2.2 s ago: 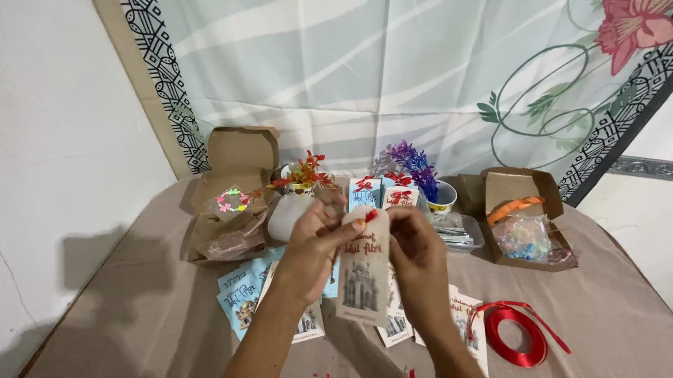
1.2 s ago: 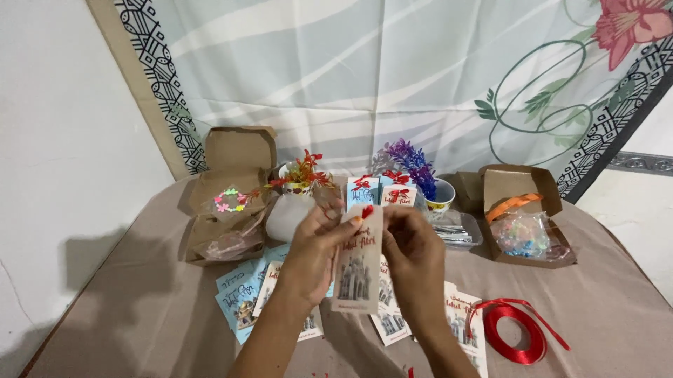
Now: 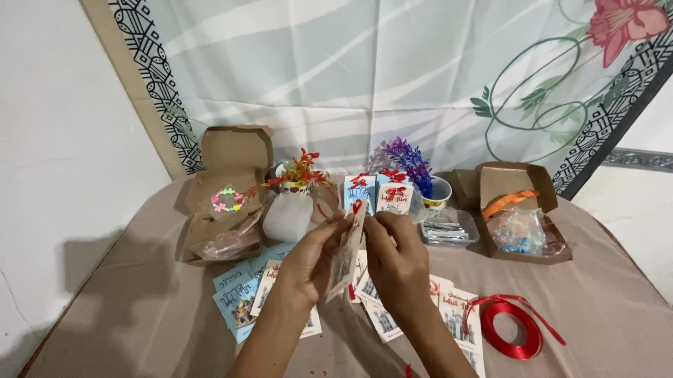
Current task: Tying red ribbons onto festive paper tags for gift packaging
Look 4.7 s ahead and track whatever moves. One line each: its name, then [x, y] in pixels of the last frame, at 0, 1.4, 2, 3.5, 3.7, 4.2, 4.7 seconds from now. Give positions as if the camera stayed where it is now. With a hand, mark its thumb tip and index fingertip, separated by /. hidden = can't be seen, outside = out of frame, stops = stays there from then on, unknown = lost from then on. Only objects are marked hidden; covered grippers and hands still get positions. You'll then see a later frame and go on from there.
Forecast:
cream Idul Fitri tag with red bow: [347, 253] [360, 263] [352, 255] [352, 240] [351, 236] [355, 234] [356, 242]
left hand: [351, 221]/[349, 221] [362, 223]/[333, 217] [347, 224]/[355, 227] [352, 214]/[345, 208] [341, 215]/[350, 201] [347, 220]/[353, 198] [353, 222]/[359, 216]
right hand: [367, 225]/[369, 217] [375, 222]/[360, 235] [355, 234]/[365, 223] [367, 229]/[374, 191] [370, 225]/[369, 193] [374, 221]/[373, 211] [382, 221]/[377, 219]

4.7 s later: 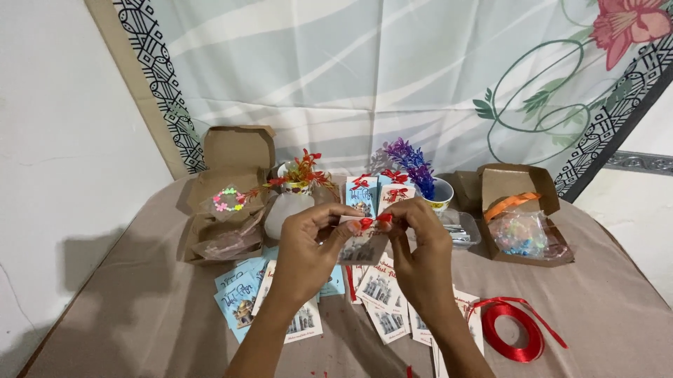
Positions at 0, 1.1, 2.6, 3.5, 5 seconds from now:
cream Idul Fitri tag with red bow: [361, 240] [361, 233] [373, 233] hidden [375, 234]
left hand: [357, 220]/[364, 214] [364, 225]/[368, 214] [366, 224]/[374, 214] [369, 225]/[369, 215] [372, 227]/[378, 216]
right hand: [386, 220]/[382, 218] [387, 217]/[390, 211] [394, 222]/[407, 209] [382, 227]/[385, 222] [394, 220]/[395, 217]

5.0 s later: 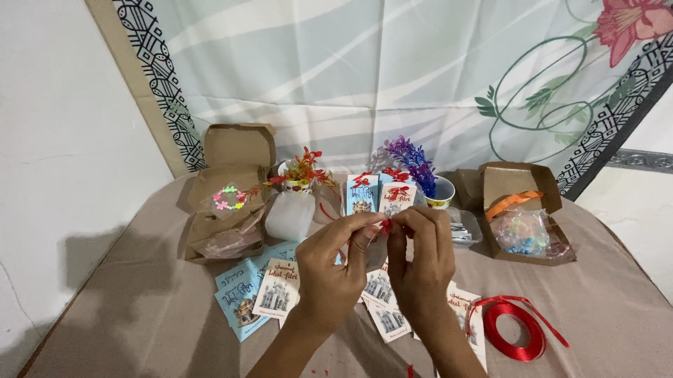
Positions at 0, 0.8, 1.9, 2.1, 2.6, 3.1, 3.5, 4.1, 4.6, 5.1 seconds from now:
cream Idul Fitri tag with red bow: [376, 233] [371, 237] [362, 235] [363, 236] [357, 234] [407, 200] [377, 200] [367, 203] stops
cream Idul Fitri tag: [379, 285] [379, 285] [379, 285] [379, 285] [379, 285] [379, 285] [379, 285] [379, 285] [378, 284] [387, 272]
thin silver twist tie: hidden hidden hidden hidden hidden hidden hidden hidden [373, 248] [359, 234]
left hand: [374, 226]/[380, 215] [361, 216]/[367, 206] [370, 223]/[368, 215] [372, 227]/[373, 218] [362, 219]/[357, 226] [369, 252]/[369, 245] [365, 254]/[366, 247] [358, 250]/[356, 242] [363, 253]/[364, 248] [358, 243]/[357, 239]
right hand: [396, 220]/[397, 216] [392, 217]/[395, 206] [385, 228]/[383, 228] [383, 228]/[383, 227] [378, 230]/[380, 234] [438, 200]/[441, 203] [411, 201]/[398, 202] [396, 191]/[398, 198] [393, 287]/[398, 265] [417, 250]/[413, 250]

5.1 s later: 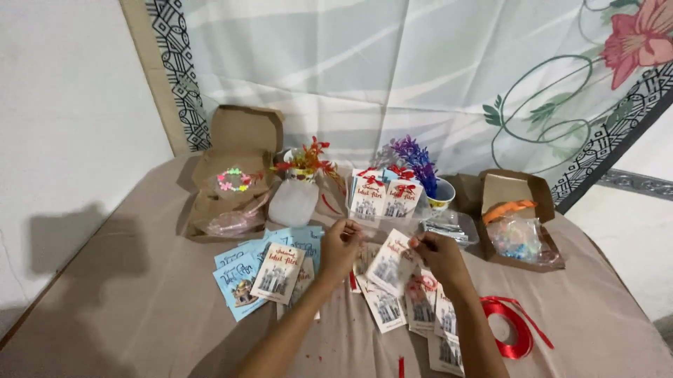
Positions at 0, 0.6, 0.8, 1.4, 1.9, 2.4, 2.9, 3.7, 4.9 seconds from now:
cream Idul Fitri tag: [392, 262] [384, 294] stops
short red ribbon piece: [352, 280] [353, 264] [350, 260] [355, 239] [358, 247] [365, 233] [352, 236] stops
thin silver twist tie: [363, 228] [339, 237] [341, 238] [346, 238] [352, 239] [358, 242] stops
left hand: [360, 236]/[360, 232] [350, 267]/[354, 253] [349, 256]/[354, 245] [357, 242]/[347, 229] [354, 247]/[361, 238] [358, 248]/[356, 225] [360, 246]/[359, 250] [349, 232]/[345, 243] [355, 238]/[357, 244]
right hand: [416, 248]/[412, 248] [404, 254]/[393, 245] [409, 252]/[402, 247] [365, 250]/[371, 236] [365, 255]/[362, 253] [370, 247]/[368, 253] [371, 246]/[370, 251] [379, 243]/[382, 252] [366, 254]/[364, 250]

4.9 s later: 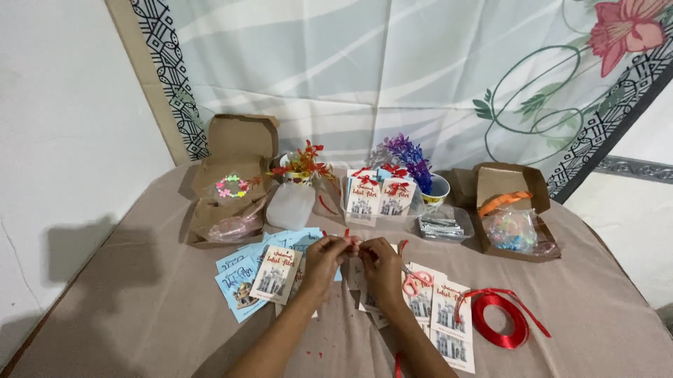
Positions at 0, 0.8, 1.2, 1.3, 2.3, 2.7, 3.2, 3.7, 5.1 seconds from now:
long red ribbon trailing from a roll: [497, 291] [497, 291] [500, 292] [500, 292] [435, 254] [438, 246] [405, 249] [417, 262] [429, 259]
left hand: [349, 237]/[351, 243] [360, 244]/[353, 237] [481, 308]/[482, 302] [467, 310]/[472, 316] [416, 260]/[420, 260] [398, 246]/[404, 237] [361, 244]/[366, 236] [473, 272]/[475, 268] [354, 251]/[358, 245]
right hand: [362, 252]/[359, 248] [364, 252]/[367, 252] [359, 259]/[357, 258] [359, 258]/[356, 259] [360, 257]/[361, 259] [380, 240]/[379, 244] [363, 256]/[367, 248] [362, 255]/[362, 252] [367, 247]/[379, 238]

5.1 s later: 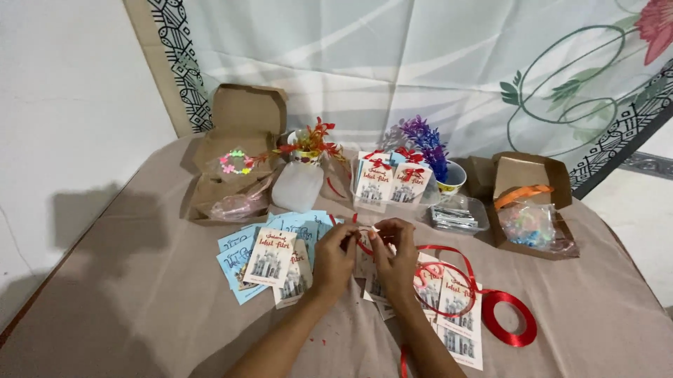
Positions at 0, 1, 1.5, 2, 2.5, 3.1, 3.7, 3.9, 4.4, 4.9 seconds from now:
left hand: [357, 236]/[362, 229] [335, 217]/[338, 224] [350, 226]/[351, 226] [351, 225]/[352, 223] [343, 221]/[344, 221] [349, 224]/[347, 227] [357, 229]/[356, 227] [358, 231]/[355, 226] [362, 231]/[359, 226] [344, 227]/[344, 230]
right hand: [371, 232]/[385, 223] [370, 228]/[375, 241] [371, 228]/[371, 235] [363, 236]/[366, 233] [358, 233]/[358, 242] [376, 224]/[373, 233] [366, 231]/[362, 233] [367, 234]/[364, 230] [367, 235]/[364, 230] [372, 231]/[379, 221]

